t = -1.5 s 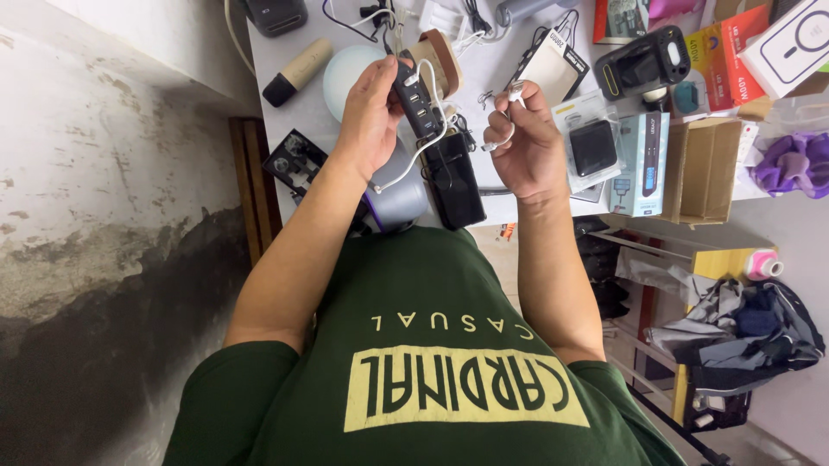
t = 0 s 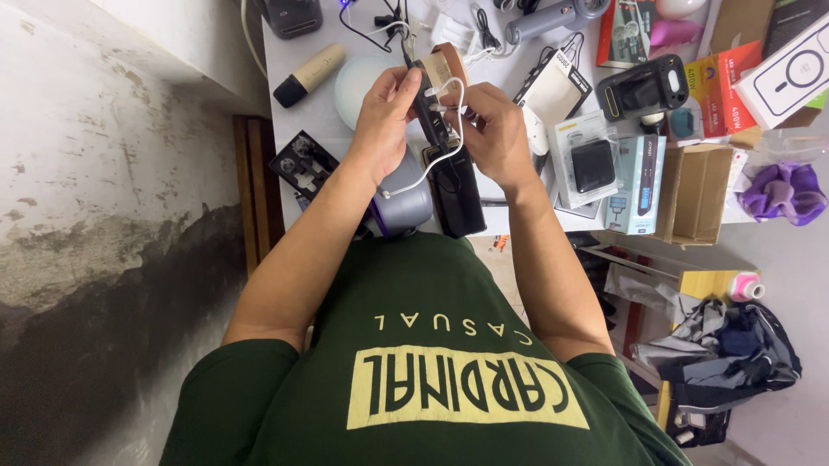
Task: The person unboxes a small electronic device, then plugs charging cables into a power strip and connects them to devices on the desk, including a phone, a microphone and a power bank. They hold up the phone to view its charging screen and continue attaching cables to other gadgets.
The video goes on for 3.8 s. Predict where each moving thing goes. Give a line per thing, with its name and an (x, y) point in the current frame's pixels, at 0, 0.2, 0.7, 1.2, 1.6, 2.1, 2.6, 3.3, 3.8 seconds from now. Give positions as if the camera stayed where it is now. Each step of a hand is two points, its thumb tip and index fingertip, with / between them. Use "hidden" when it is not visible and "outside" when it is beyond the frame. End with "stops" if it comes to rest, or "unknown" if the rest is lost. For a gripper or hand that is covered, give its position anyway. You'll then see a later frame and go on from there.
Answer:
short white USB cable: (461, 116) (462, 113) (465, 116) (473, 116) (468, 131) (463, 116) (475, 117) (464, 93) (463, 92)
right hand: (450, 115)/(447, 100) (457, 110)/(455, 100) (477, 114)/(474, 105) (462, 107)/(460, 100) (469, 105)/(458, 102) (480, 113)/(463, 101) (471, 107)/(472, 105) (452, 109)/(452, 96) (449, 106)/(453, 98)

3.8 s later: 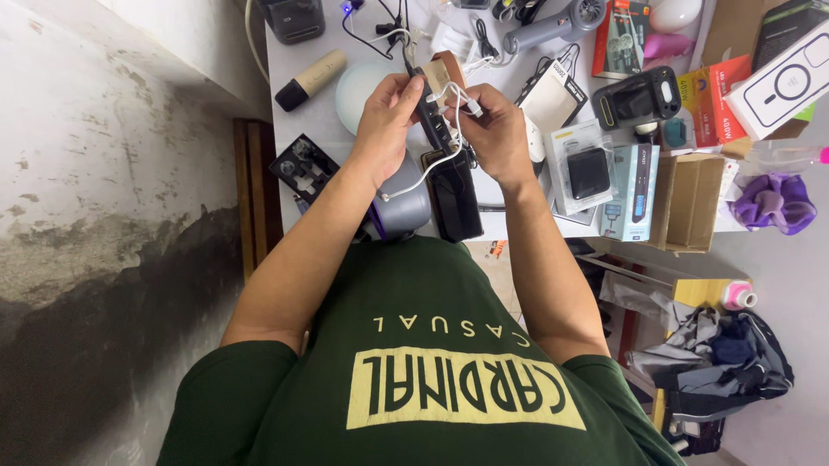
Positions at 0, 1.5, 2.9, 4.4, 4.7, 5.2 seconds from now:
black multi-port USB hub: (431, 116) (431, 117) (430, 130) (450, 144) stops
short white USB cable: (462, 98) (461, 103) (459, 149) hidden (437, 188) hidden
left hand: (417, 81)/(424, 84) (419, 83)/(424, 82) (405, 103)/(405, 102) (466, 152)/(467, 147) (450, 156)/(452, 154) (446, 156)/(450, 150)
right hand: (449, 111)/(453, 104) (444, 116)/(451, 100) (480, 155)/(472, 146) (445, 189)/(441, 187) (446, 190)/(442, 187) (450, 186)/(445, 182)

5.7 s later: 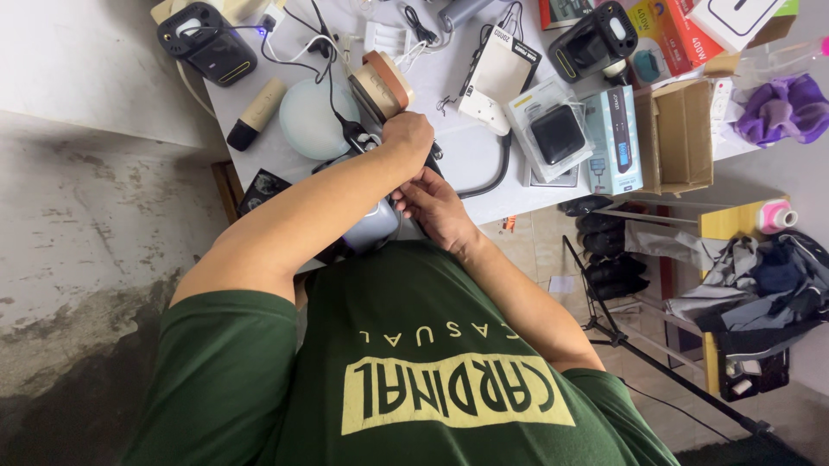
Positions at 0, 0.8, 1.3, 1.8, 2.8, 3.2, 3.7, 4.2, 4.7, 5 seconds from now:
small black electronic device: hidden (369, 100) (360, 110) (369, 110) (368, 125) (367, 127) (366, 117) stops
left hand: (409, 154)/(413, 143) (382, 127)/(365, 105) (374, 137)/(363, 104) (364, 131)/(373, 102) (368, 131)/(378, 120) (375, 131)/(372, 120) (374, 121)/(372, 102) (382, 126)/(383, 103) (379, 124)/(379, 94) (378, 124)/(377, 88)
right hand: (406, 184)/(400, 179) (401, 158)/(400, 154) (406, 148)/(401, 137) (396, 144)/(398, 134) stops

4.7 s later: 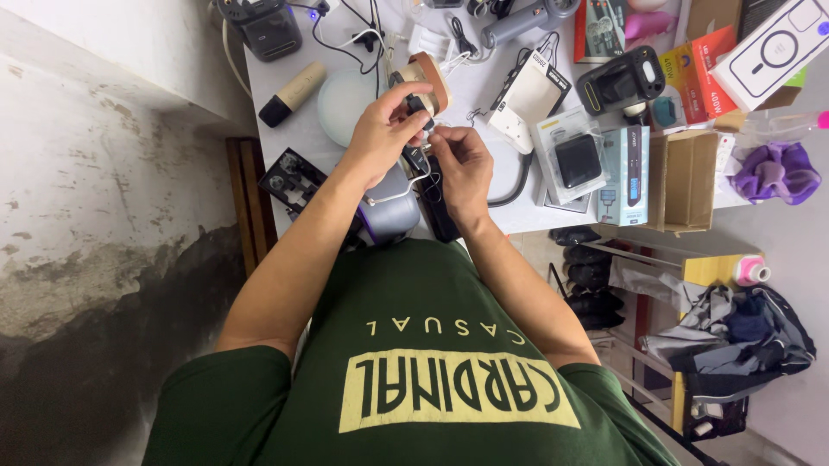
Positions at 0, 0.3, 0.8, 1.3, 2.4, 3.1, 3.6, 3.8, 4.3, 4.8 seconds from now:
left hand: (427, 118)/(432, 89) (426, 118)/(431, 83) (423, 114)/(428, 81) (418, 105)/(423, 98) (414, 106)/(422, 96) (427, 115)/(425, 85) (418, 105)/(427, 88) (419, 107)/(428, 93) (417, 105)/(423, 85) (412, 106)/(424, 89)

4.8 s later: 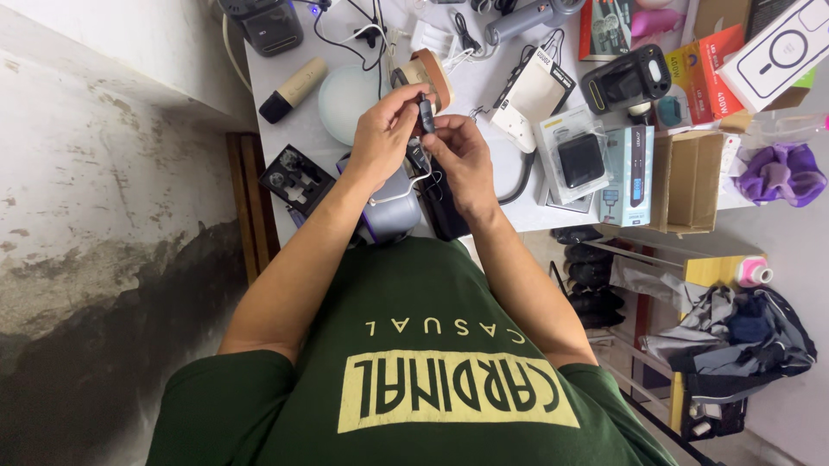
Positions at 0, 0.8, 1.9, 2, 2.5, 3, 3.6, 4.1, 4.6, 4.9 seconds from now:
small black electronic device: (426, 115) (413, 115) (396, 125) (396, 122) (397, 123) (397, 123) (398, 123) (398, 122) (409, 124) (409, 124)
black smartphone: (443, 201) (443, 201) (443, 201) (443, 201) (443, 201) (433, 178) (431, 179) (427, 186) (451, 206) (402, 206)
left hand: (415, 105)/(427, 88) (411, 104)/(412, 95) (389, 111)/(388, 106) (390, 114)/(389, 106) (389, 124)/(390, 107) (391, 136)/(390, 112) (394, 137)/(392, 113) (393, 137)/(392, 116) (373, 131)/(372, 104) (309, 145)/(303, 133)
right hand: (429, 139)/(435, 125) (474, 130)/(465, 131) (431, 219)/(472, 175) (432, 218)/(472, 174) (435, 217)/(471, 174) (437, 215)/(469, 174) (441, 214)/(473, 171) (457, 222)/(489, 174) (492, 221)/(524, 181) (513, 205)/(500, 161)

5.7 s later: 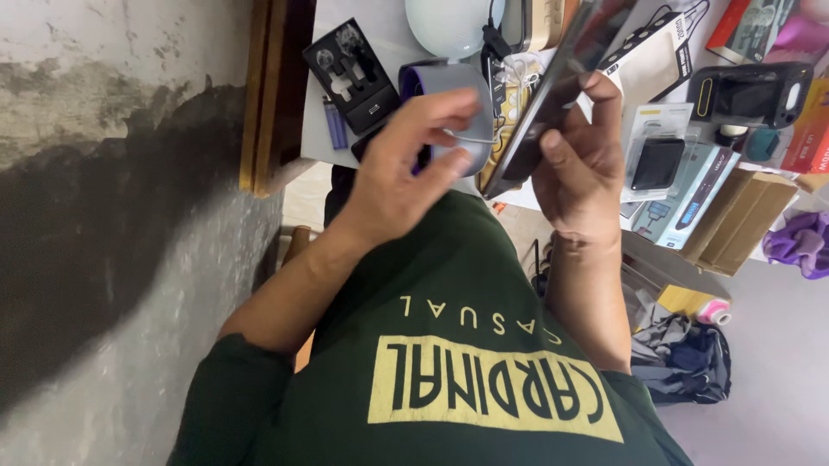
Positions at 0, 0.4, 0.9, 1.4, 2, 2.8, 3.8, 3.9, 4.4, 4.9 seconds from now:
black smartphone: (557, 88) (478, 79) (423, 67) (412, 108) (435, 216) (564, 186) (569, 130) (568, 119) (569, 99) (535, 37)
white charging cable with black taped end: hidden hidden (450, 184) (451, 181) (520, 182) (556, 135) (587, 202) (606, 205) (693, 204) (567, 245)
left hand: (453, 153)/(458, 105) (461, 86)/(493, 74) (384, 50)/(421, 8) (386, 107)/(423, 75) (451, 247)/(468, 197) (580, 209)/(567, 203) (596, 126)/(610, 124) (593, 112)/(610, 114) (597, 70)/(614, 86) outside
right hand: (545, 139)/(582, 80) (555, 152)/(563, 123) (474, 191)/(465, 180) (469, 195)/(459, 186) (540, 168)/(541, 164) (566, 133)/(557, 127) (591, 216)/(592, 200) (614, 228)/(625, 204) (774, 234)/(793, 216) (631, 188)/(633, 178)

